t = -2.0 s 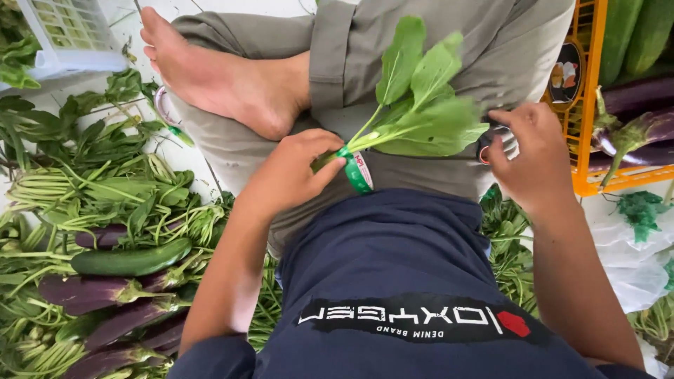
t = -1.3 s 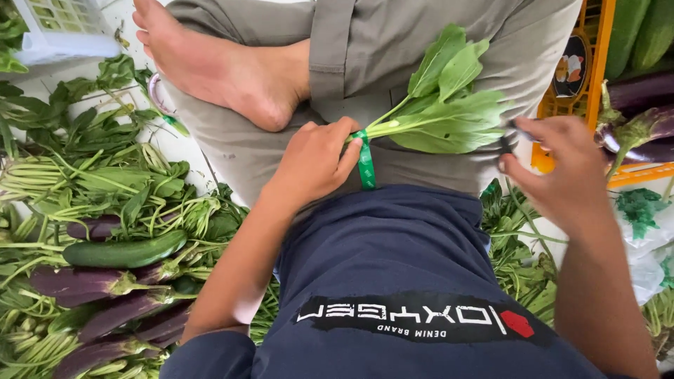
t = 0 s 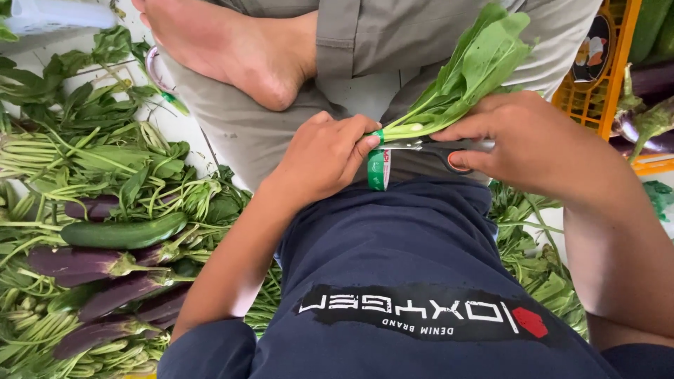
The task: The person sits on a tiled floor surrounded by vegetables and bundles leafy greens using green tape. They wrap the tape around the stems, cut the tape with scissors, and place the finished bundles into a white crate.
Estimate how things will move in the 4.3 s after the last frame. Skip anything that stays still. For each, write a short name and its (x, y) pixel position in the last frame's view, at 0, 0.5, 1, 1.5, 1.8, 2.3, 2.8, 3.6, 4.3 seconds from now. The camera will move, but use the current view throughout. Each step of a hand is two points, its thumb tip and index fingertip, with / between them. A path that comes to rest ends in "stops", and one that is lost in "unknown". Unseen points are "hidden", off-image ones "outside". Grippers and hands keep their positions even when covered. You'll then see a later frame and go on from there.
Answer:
large bunch of leafy greens: (451, 93) (440, 83) (375, 45) (353, 29) outside hidden hidden hidden hidden
roll of green tape: (379, 168) (372, 160) (374, 150) (372, 145) outside outside outside outside outside
scissors with black and orange handles: (434, 146) (442, 156) (510, 91) (508, 104) stops
left hand: (373, 139)/(370, 129) (363, 131)/(354, 123) (343, 117)/(351, 118) (332, 107)/(342, 116) (216, 64)/(223, 51) outside unknown
right hand: (458, 166)/(440, 135) (473, 175)/(455, 144) (523, 114)/(516, 95) (379, 177)/(401, 170) (522, 15)/outside outside outside outside outside

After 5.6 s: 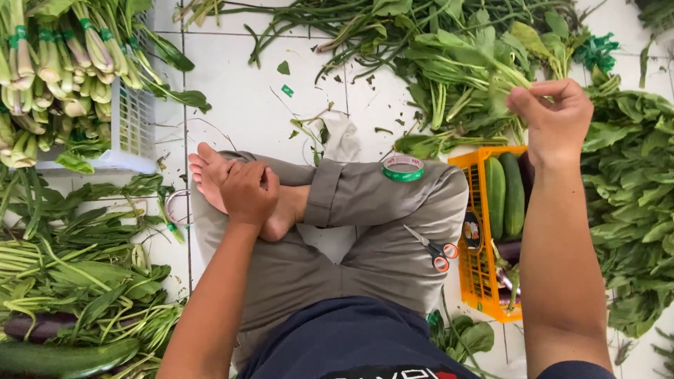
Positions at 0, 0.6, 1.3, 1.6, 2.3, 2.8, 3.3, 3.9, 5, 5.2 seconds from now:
roll of green tape: (402, 167) (402, 167) (402, 167) (402, 167) (489, 245) (509, 282) (491, 293) (442, 266) (379, 186) (378, 189)
scissors with black and orange handles: (433, 248) (433, 248) (433, 248) (433, 248) (466, 248) (478, 290) (460, 307) (418, 264) (359, 182) (357, 177)
small bunch of leafy greens: (493, 74) (359, 201) (315, 258) (292, 268) (213, 301) (238, 296) (253, 292) (262, 265) (277, 239) (278, 235)
left hand: (267, 170)/(266, 176) (367, 227)/(349, 190) (327, 240)/(330, 248) (295, 242)/(305, 245) (186, 267)/(213, 264) (212, 265)/(236, 263) (232, 262)/(252, 261) (238, 229)/(268, 225) (260, 206)/(278, 201) (268, 207)/(277, 202)
right hand: (515, 94)/(533, 96) (391, 217)/(398, 220) (426, 202)/(427, 197) (418, 187)/(426, 164) (466, 264)/(474, 261) (483, 301)/(492, 299) (463, 307)/(475, 310) (420, 269)/(436, 282) (381, 214)/(383, 203) (380, 219)/(378, 200)

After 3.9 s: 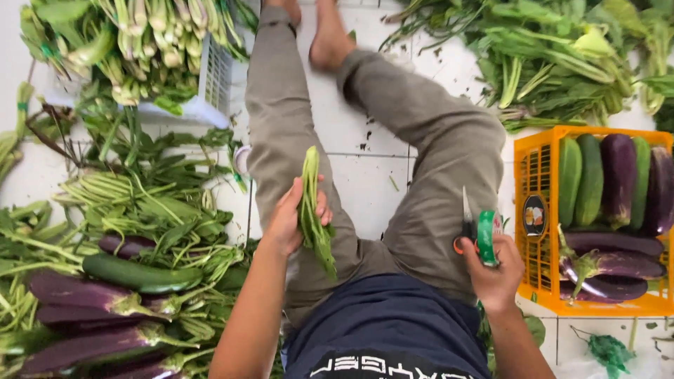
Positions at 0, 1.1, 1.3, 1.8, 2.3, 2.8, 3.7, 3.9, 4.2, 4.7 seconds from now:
roll of green tape: (489, 238) (425, 169) (423, 170) (418, 157) (418, 157) (418, 157) (426, 159) (421, 132) (390, 132) (375, 126)
scissors with black and orange handles: (468, 224) (405, 150) (406, 141) (390, 109) stops
small bunch of leafy greens: (314, 214) (326, 196) (327, 195) (329, 189) (326, 185) (328, 183) (327, 185) (340, 179) (356, 150) (355, 141)
left hand: (296, 177)/(322, 179) (314, 164)/(330, 164) (320, 168)/(328, 166) (330, 159)/(338, 164) (320, 153)/(333, 155) (323, 152)/(334, 149) (324, 156)/(330, 154) (348, 166)/(347, 157) (367, 154)/(364, 131) (364, 161)/(364, 149)
right hand: (464, 241)/(480, 253) (423, 196)/(426, 185) (423, 199)/(422, 181) (414, 157)/(416, 151) (377, 153)/(381, 152) (427, 133)/(430, 126) (443, 165)/(443, 158) (442, 136)/(445, 130) (409, 139)/(416, 130) (400, 154)/(404, 139)

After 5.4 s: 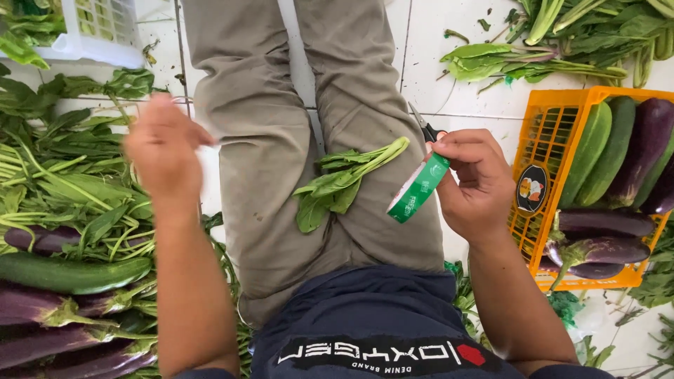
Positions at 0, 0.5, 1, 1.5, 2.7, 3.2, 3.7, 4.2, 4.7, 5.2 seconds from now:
roll of green tape: (418, 187) (397, 187) (389, 180) (362, 161) (460, 151) (434, 175) (425, 173) (413, 171) (393, 148) (405, 143)
small bunch of leafy greens: (345, 179) (345, 179) (345, 179) (345, 179) (355, 154) (370, 164) (382, 161) (383, 166) (373, 181) (377, 159)
left hand: (189, 110)/(188, 119) (386, 229)/(395, 184) (366, 204)/(371, 193) (350, 154)/(348, 156) (379, 154)/(370, 143) (376, 162)/(385, 123) (389, 169)/(394, 121) (377, 150)/(402, 132) (370, 149)/(387, 147) (385, 162)/(383, 133)
right hand: (430, 157)/(438, 144) (415, 166)/(418, 150) (412, 162)/(413, 147) (354, 193)/(366, 169) (467, 146)/(467, 143) (420, 157)/(421, 155) (402, 155)/(411, 160) (387, 158)/(388, 163) (390, 162)/(389, 199) (393, 157)/(398, 188)

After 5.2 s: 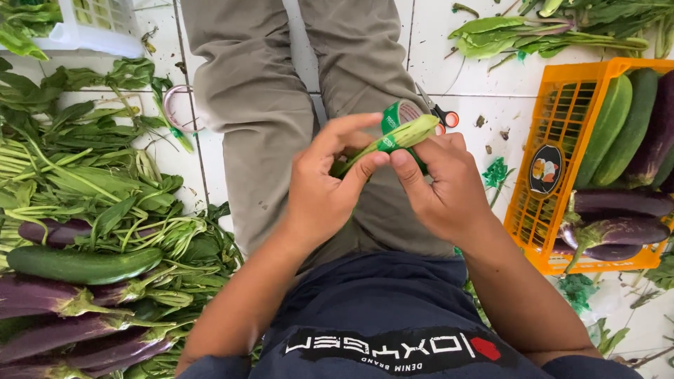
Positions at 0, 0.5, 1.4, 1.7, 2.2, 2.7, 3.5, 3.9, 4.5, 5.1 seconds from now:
roll of green tape: (404, 132) (395, 131) (421, 131) (411, 153) (438, 217) (460, 229) (442, 227) (427, 204) (425, 195) (424, 167)
small bunch of leafy greens: (374, 149) (377, 147) (365, 159) (352, 171) (360, 213) (375, 241) (356, 236) (351, 237) (358, 223) (368, 182)
left hand: (386, 152)/(383, 123) (380, 150)/(382, 128) (379, 183)/(371, 150) (341, 184)/(345, 164) (371, 266)/(363, 263) (394, 279)/(403, 301) (378, 274)/(377, 273) (372, 256)/(375, 254) (357, 232)/(359, 219) (391, 208)/(381, 163)
right hand: (394, 147)/(401, 179) (395, 147)/(399, 187) (378, 173)/(383, 150) (374, 187)/(382, 184) (416, 231)/(404, 234) (437, 253)/(419, 259) (411, 252)/(407, 251) (401, 250)/(418, 239) (393, 228)/(430, 243) (384, 188)/(413, 201)

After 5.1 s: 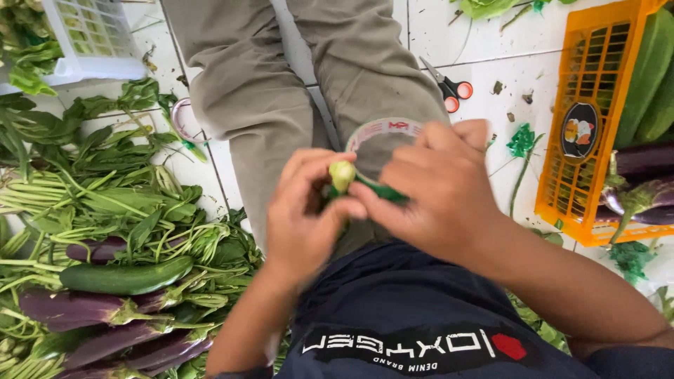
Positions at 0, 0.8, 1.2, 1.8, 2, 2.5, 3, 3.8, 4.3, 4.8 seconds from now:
roll of green tape: (392, 160) (370, 231) (365, 243) (362, 251) (361, 254) (363, 255) (370, 247) stops
scissors with black and orange handles: (445, 85) (440, 92) (451, 122) (435, 235) (422, 222) (409, 225) (440, 225) (455, 161) (443, 162) (421, 165)
small bunch of leafy greens: (339, 181) (340, 190) (340, 201) (335, 205) (335, 206) (337, 204) (332, 183) (314, 183) (336, 203) (466, 36)
left hand: (366, 205)/(353, 160) (370, 211)/(374, 194) (369, 216)/(375, 208) (358, 224)/(370, 213) (359, 225)/(370, 215) (362, 218)/(373, 212) (340, 179)/(346, 134) (325, 176)/(339, 135) (375, 204)/(384, 167) (306, 155)/(226, 92)
right hand: (358, 185)/(389, 195) (442, 105)/(446, 88) (455, 139)/(458, 115) (475, 253)/(439, 228) (460, 238)/(431, 216) (441, 236)/(418, 222) (477, 244)/(455, 222) (458, 164)/(454, 157) (419, 192)/(404, 157) (504, 120)/(535, 82)

